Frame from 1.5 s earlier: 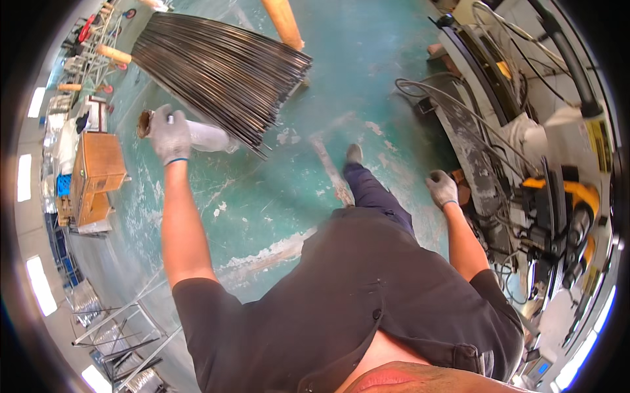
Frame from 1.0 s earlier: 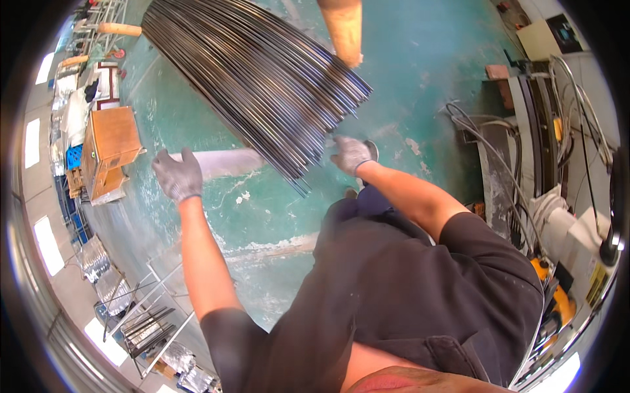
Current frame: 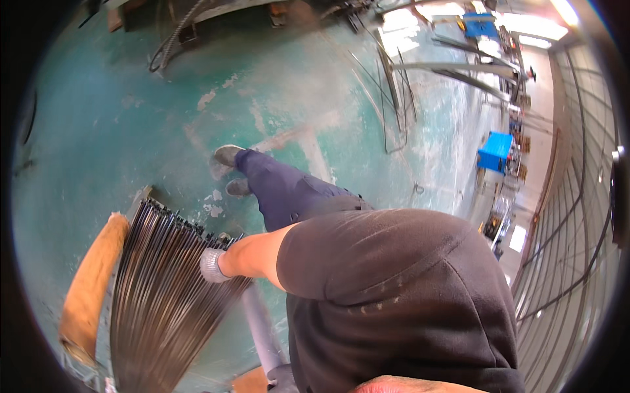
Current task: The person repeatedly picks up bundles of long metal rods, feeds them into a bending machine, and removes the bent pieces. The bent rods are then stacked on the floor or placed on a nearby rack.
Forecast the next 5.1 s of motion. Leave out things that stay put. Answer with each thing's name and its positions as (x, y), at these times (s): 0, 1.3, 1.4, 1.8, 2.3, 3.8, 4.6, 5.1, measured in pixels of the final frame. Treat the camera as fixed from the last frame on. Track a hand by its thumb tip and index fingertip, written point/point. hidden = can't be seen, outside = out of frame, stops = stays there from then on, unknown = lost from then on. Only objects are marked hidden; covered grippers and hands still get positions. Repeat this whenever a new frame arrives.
bundle of long dark metal rods: hidden (188, 270) (199, 254) (244, 255) (306, 207) outside outside outside
left hand: (223, 363)/(225, 370) (269, 368)/(268, 373) (263, 369)/(264, 373) (224, 300)/(220, 281) (331, 274)/(338, 260) unknown
right hand: (222, 275)/(219, 274) (261, 247)/(259, 222) (310, 200)/(309, 181) (416, 150)/(417, 144) (411, 110)/(412, 108) outside outside outside

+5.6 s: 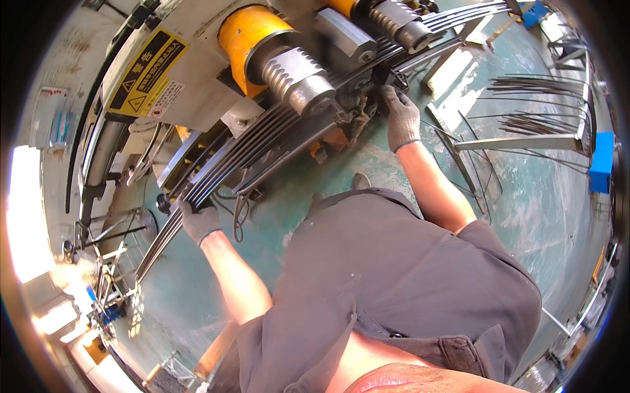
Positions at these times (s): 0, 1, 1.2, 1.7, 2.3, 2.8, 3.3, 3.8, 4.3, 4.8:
bundle of long dark metal rods: (335, 84) (189, 197) (152, 243) (159, 240) (190, 209) (243, 133) (342, 68) (342, 68) (342, 68) (361, 60)
left hand: (178, 202)/(181, 190) (150, 266)/(156, 253) (141, 280)/(146, 271) (142, 273)/(142, 262) (140, 270)/(142, 259) (151, 278)/(155, 267) (238, 217)/(244, 214) (241, 204)/(248, 201) (203, 208)/(208, 202) (133, 225)/(140, 206)
right hand: (387, 88)/(381, 89) (398, 179)/(398, 181) (381, 197)/(380, 202) (362, 190)/(364, 194) (368, 202)/(369, 209) (357, 186)/(358, 192) (374, 152)/(379, 155) (392, 194)/(395, 200) (382, 136)/(382, 133) (378, 68)/(372, 63)

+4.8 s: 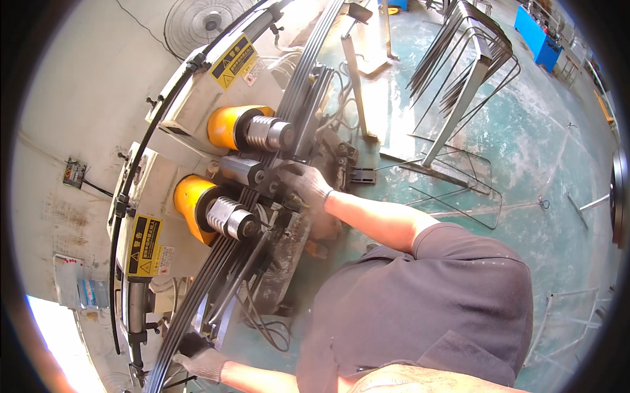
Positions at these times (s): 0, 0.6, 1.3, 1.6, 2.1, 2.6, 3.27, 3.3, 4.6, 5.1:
bundle of long dark metal rods: (266, 177) (262, 178) (269, 178) (270, 178) (269, 180) (267, 180) (267, 185) (265, 189) (328, 212) (484, 109)
left hand: (175, 352)/(178, 340) (79, 284)/(82, 276) (111, 173)/(100, 166) (115, 160)/(103, 155) (107, 159)/(95, 159) (85, 152)/(75, 157) (89, 188)/(84, 183) (90, 187)/(84, 183) (142, 313)/(135, 296) (408, 234)/(413, 224)
right hand: (283, 173)/(281, 170) (255, 156)/(254, 153) (257, 168)/(255, 157) (261, 153)/(262, 148) (256, 160)/(257, 155) (255, 156)/(256, 155) (263, 165)/(263, 168) (263, 165)/(262, 170) (349, 168)/(346, 171) (498, 78)/(499, 79)

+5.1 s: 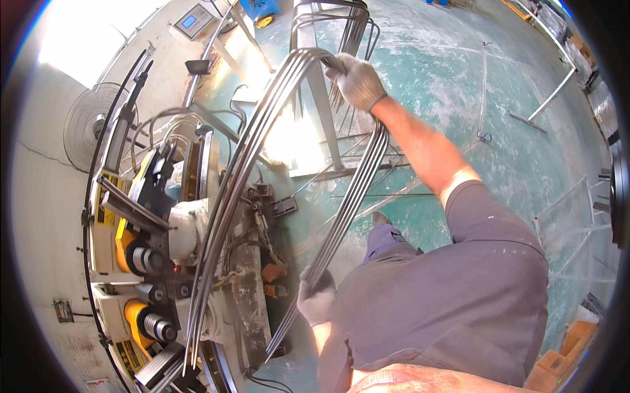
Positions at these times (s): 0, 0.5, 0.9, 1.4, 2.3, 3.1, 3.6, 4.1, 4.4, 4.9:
bundle of long dark metal rods: (364, 90) (346, 69) (273, 81) stops
bunch of three U-shaped metal rods: (399, 177) (399, 177) (399, 177) (399, 177) (408, 160) (413, 153) (434, 145) (461, 102) (471, 128) (448, 170)
left hand: (301, 283)/(302, 271) (293, 80)/(289, 78) (313, 41)/(299, 36) (281, 37)/(271, 35) (206, 32)/(195, 37) unknown
right hand: (328, 70)/(333, 68) (320, 21)/(320, 20) (372, 52)/(370, 41) (440, 189)/(443, 189) (425, 167)/(427, 170) (416, 158)/(420, 158) (439, 158)/(437, 158) (466, 106)/(464, 113) (458, 119)/(456, 121) (436, 142)/(426, 145)

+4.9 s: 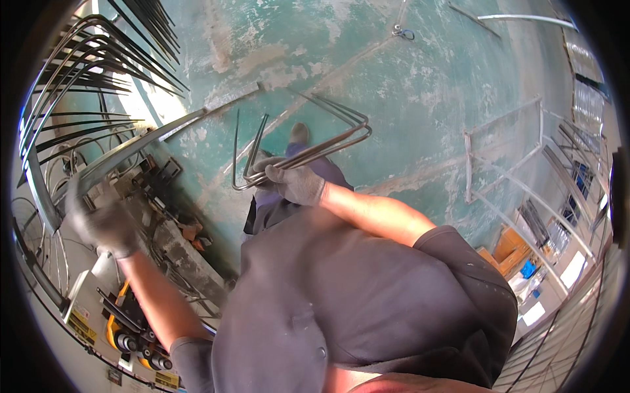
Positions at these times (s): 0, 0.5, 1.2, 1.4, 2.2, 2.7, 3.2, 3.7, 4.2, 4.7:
bunch of three U-shaped metal rods: (310, 155) (257, 172) (123, 288) (98, 318) hidden hidden hidden hidden hidden hidden
left hand: (104, 178)/(83, 171) (232, 206)/(217, 182) (129, 248)/(126, 235) (95, 253)/(89, 233) (74, 239)/(65, 235) (195, 280)/(196, 278) (288, 344)/(288, 343) (373, 362)/(376, 362) (383, 355)/(386, 357) (385, 354)/(387, 356)
right hand: (269, 167)/(256, 169) (223, 196)/(221, 192) (166, 259)/(173, 246) (136, 244)/(135, 232) unknown

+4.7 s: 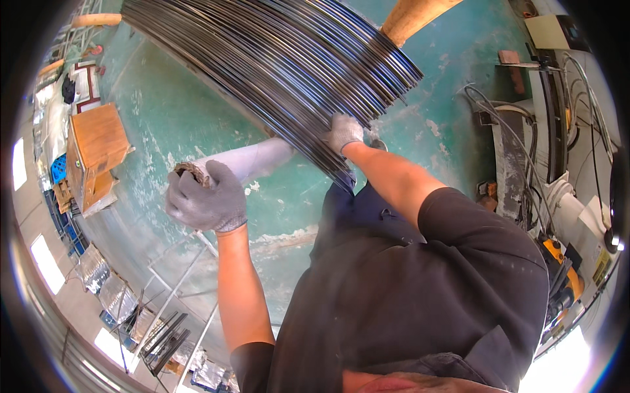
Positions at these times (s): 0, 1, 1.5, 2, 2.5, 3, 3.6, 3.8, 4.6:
bundle of long dark metal rods: hidden (295, 72) (325, 121) (475, 211) (543, 270) (556, 275) (552, 286) (551, 287) (544, 276)
left hand: (204, 170)/(190, 174) (336, 165)/(329, 154) (336, 104)/(342, 105) (482, 184)/(486, 188) (575, 251)/(574, 245) (600, 196)/(598, 193) (587, 205)/(584, 206) (582, 220)/(579, 222) (581, 211)/(578, 211)
right hand: (324, 136)/(337, 125) (406, 184)/(418, 181) (467, 278)/(470, 282) (497, 300)/(500, 297) (524, 291)/(525, 287) (531, 312)/(531, 308) (540, 309)/(543, 304) (542, 304)/(543, 299) (532, 311)/(534, 300)

